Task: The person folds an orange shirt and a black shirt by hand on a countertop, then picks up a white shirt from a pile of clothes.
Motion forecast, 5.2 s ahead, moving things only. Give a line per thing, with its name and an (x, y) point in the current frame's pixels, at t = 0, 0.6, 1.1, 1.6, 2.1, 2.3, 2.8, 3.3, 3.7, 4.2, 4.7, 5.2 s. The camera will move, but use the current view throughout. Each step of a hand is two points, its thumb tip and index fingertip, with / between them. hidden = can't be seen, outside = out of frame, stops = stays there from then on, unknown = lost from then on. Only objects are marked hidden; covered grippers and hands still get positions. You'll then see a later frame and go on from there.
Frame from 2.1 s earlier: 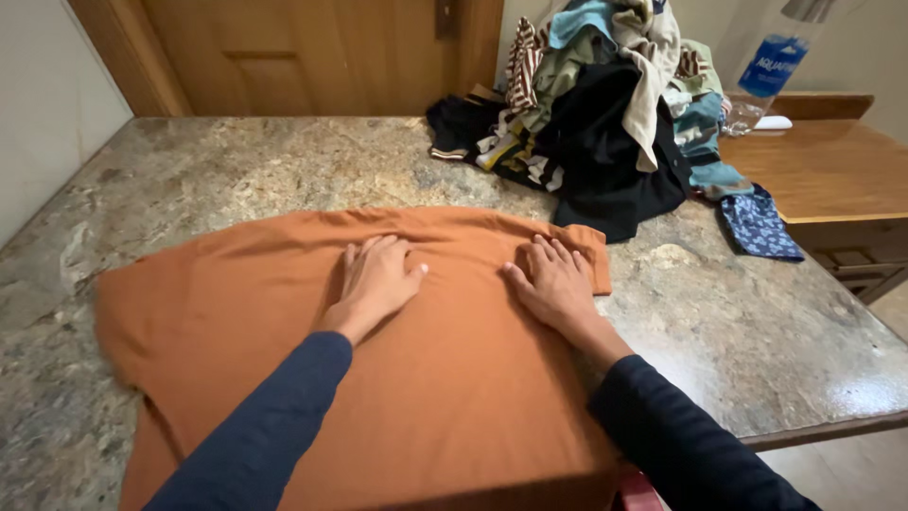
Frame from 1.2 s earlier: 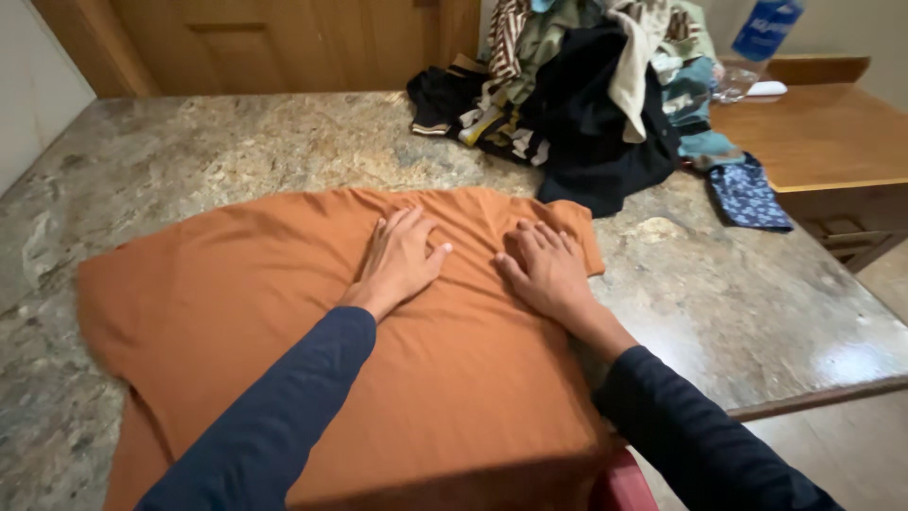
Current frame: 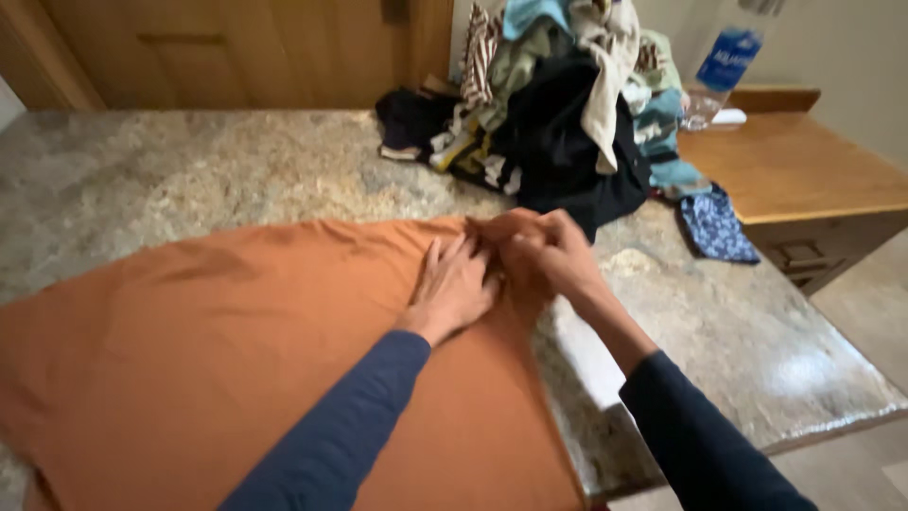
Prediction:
orange T-shirt: (305, 369) (285, 383) (301, 336) (365, 336) (378, 333) (382, 336) (316, 330) (311, 335) (314, 344) (319, 354) (298, 354) (312, 366)
left hand: (501, 274)/(491, 246) (494, 285)/(495, 274) (401, 273)/(402, 253) (5, 330)/outside (234, 335)/(208, 282) (196, 340)/(192, 288) (80, 278)/(73, 270) (265, 264)/(264, 250) (264, 273)/(254, 246) (235, 286)/(220, 274) (197, 312)/(195, 298) (194, 332)/(201, 303)
right hand: (518, 235)/(531, 227) (467, 348)/(487, 272) (575, 245)/(610, 216) (212, 329)/(219, 293) (217, 347)/(228, 297) (198, 341)/(224, 292) (291, 283)/(278, 262) (386, 252)/(385, 240) (400, 240)/(405, 234) (379, 260)/(399, 270) (401, 303)/(410, 288) (388, 291)/(403, 284)

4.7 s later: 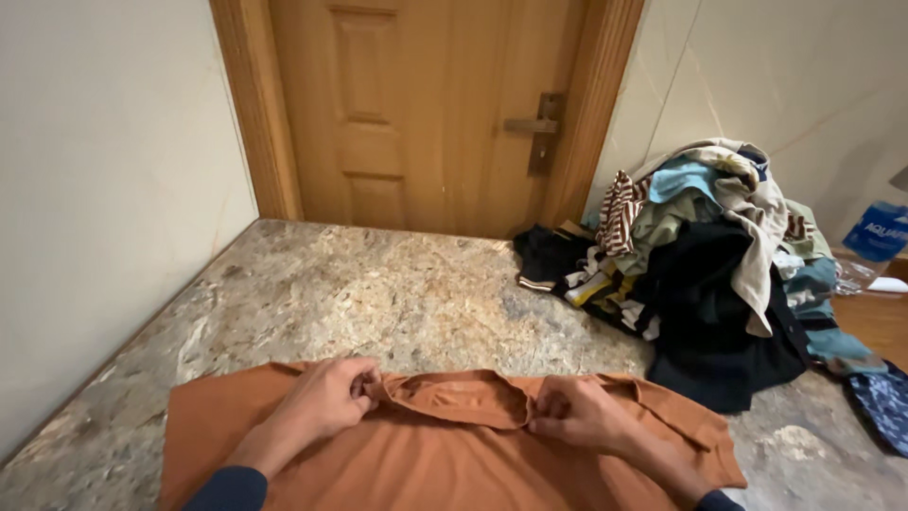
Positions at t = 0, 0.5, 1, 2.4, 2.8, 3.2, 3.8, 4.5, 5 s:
orange T-shirt: (440, 457) (448, 472) outside (422, 399) (388, 366) (372, 337) (382, 329) (371, 330) (372, 343)
left hand: (368, 400)/(369, 387) (361, 417)/(369, 391) (351, 461)/(353, 443) (331, 382)/(308, 341) (290, 338)/(274, 308) (298, 273)/(286, 253) (376, 324)/(371, 292) (424, 340)/(409, 309) (459, 326)/(446, 299)
right hand: (534, 424)/(542, 410) (523, 410)/(534, 404) (552, 441)/(557, 436) (520, 376)/(535, 343) (470, 330)/(484, 309) (457, 276)/(470, 261) (501, 294)/(507, 287) (547, 290)/(554, 292) (580, 262)/(582, 267)

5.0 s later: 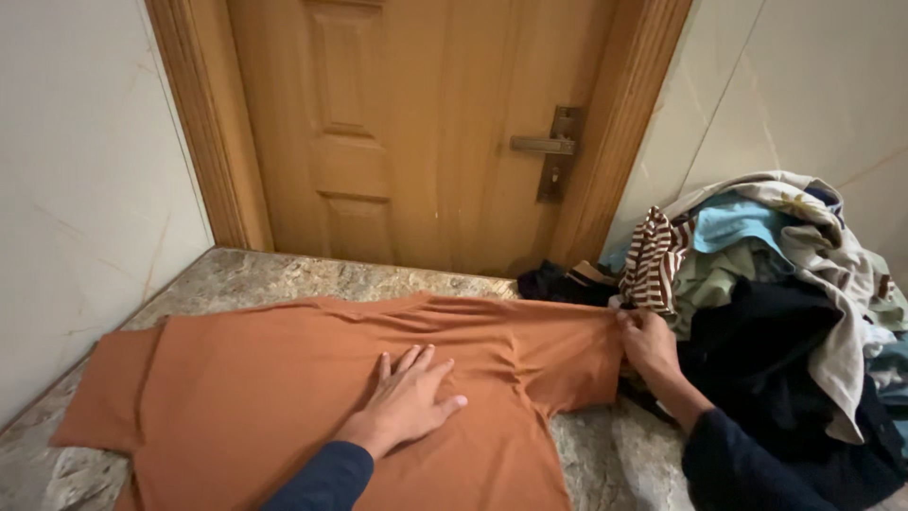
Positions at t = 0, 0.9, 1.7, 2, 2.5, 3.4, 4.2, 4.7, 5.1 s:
orange T-shirt: (348, 412) outside outside outside (362, 496) (381, 411) outside (373, 504) (358, 492)
left hand: (460, 405)/(444, 363) outside outside outside/(167, 474) (299, 448)/(285, 391) (310, 346)/(305, 311) outside/(136, 495) outside/(157, 487) outside/(152, 476)
right hand: (620, 315)/(622, 320) outside/(342, 510) outside/(317, 510) (494, 490)/(506, 449) (459, 425)/(486, 392) (477, 344)/(495, 318) outside/(597, 471) outside outside

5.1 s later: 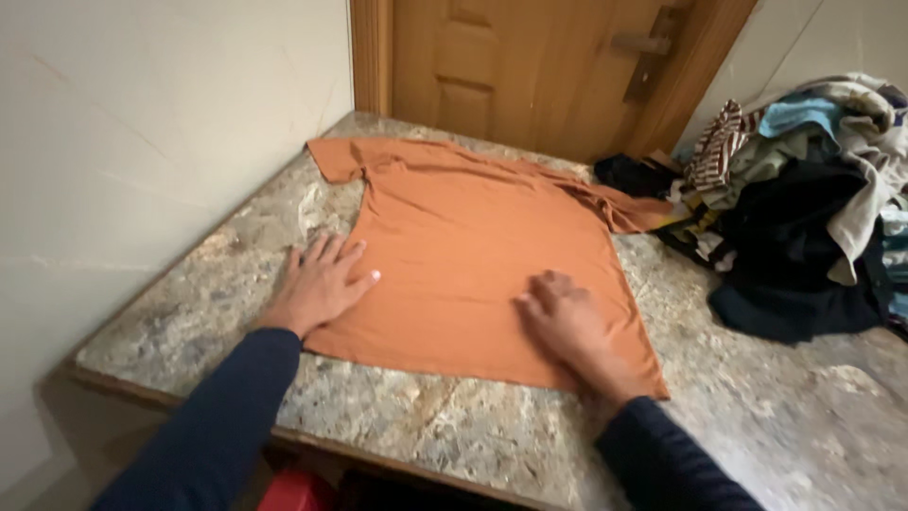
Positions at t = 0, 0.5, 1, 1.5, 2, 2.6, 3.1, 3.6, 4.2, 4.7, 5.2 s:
orange T-shirt: (482, 263) (482, 281) (489, 274) (490, 284) (492, 281) (488, 278) (505, 318) (491, 295) (484, 318) (490, 329) (503, 362)
left hand: (373, 276)/(358, 240) (434, 312)/(432, 280) (398, 313)/(388, 276) (401, 319)/(386, 283) (382, 372)/(387, 343) (381, 349)/(384, 348) (377, 397)/(400, 357) (367, 283)/(384, 274) (426, 314)/(423, 281) (400, 323)/(392, 283) (414, 360)/(407, 309)
right hand: (525, 299)/(536, 288) (498, 319)/(512, 303) (602, 325)/(621, 303) (604, 335)/(613, 319) (631, 408)/(618, 380) (656, 382)/(644, 376) (678, 374)/(670, 380) (626, 284)/(620, 277) (554, 320)/(559, 292) (598, 339)/(606, 310) (637, 386)/(643, 349)

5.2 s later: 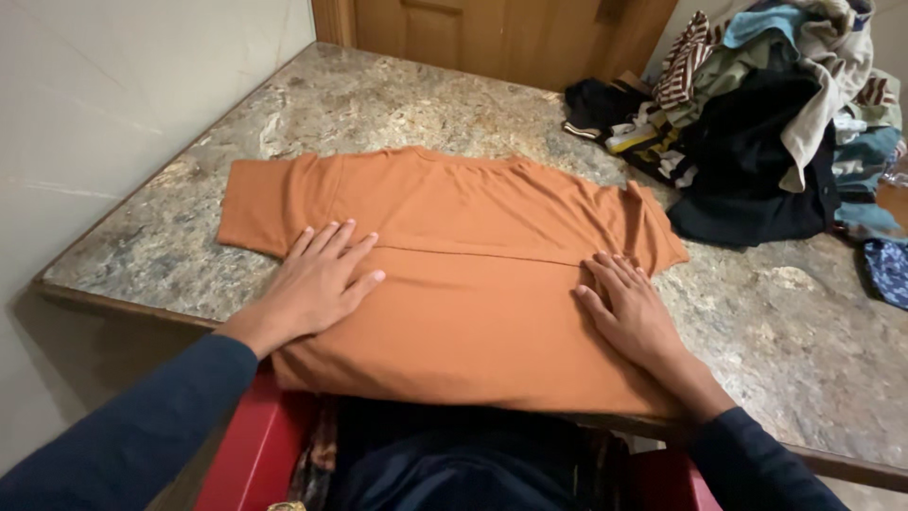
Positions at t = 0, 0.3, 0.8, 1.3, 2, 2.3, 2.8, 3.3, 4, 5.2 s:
orange T-shirt: (461, 277) (475, 293) (455, 237) (489, 237) (493, 256) (492, 263) (487, 255) (453, 247) (463, 252) (472, 294)
left hand: (377, 277)/(369, 233) (427, 274)/(412, 234) (577, 237)/(567, 203) (597, 232)/(588, 199) (603, 224)/(591, 191) (557, 216)/(543, 181) (377, 218)/(350, 180) (370, 177)/(351, 145) (424, 228)/(412, 194) (369, 277)/(353, 254)
right hand: (581, 291)/(589, 260) (596, 277)/(598, 266) (647, 238)/(664, 237) (718, 243)/(737, 240) (676, 232)/(689, 218) (648, 224)/(662, 203) (491, 216)/(504, 189) (481, 200)/(497, 178) (511, 235)/(525, 210) (602, 308)/(621, 288)

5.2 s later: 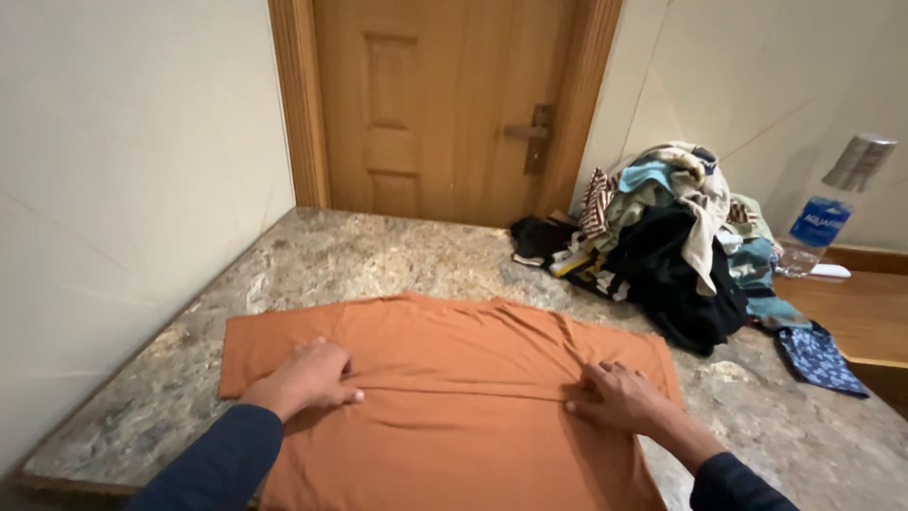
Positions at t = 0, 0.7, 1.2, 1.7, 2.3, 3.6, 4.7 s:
orange T-shirt: (454, 405) (459, 339) (458, 334) (447, 339) (460, 388) (448, 383) (464, 414)
left hand: (357, 398)/(342, 376) (338, 277)/(345, 276) (357, 299)/(358, 295) (392, 292)/(394, 279) (362, 330)/(355, 305) (434, 342)/(420, 311) (282, 347)/(262, 339)
right hand: (574, 405)/(588, 384) (607, 305)/(594, 297) (565, 322)/(563, 311) (537, 297)/(543, 279) (572, 342)/(586, 325) (494, 342)/(512, 320) (446, 353)/(466, 328)

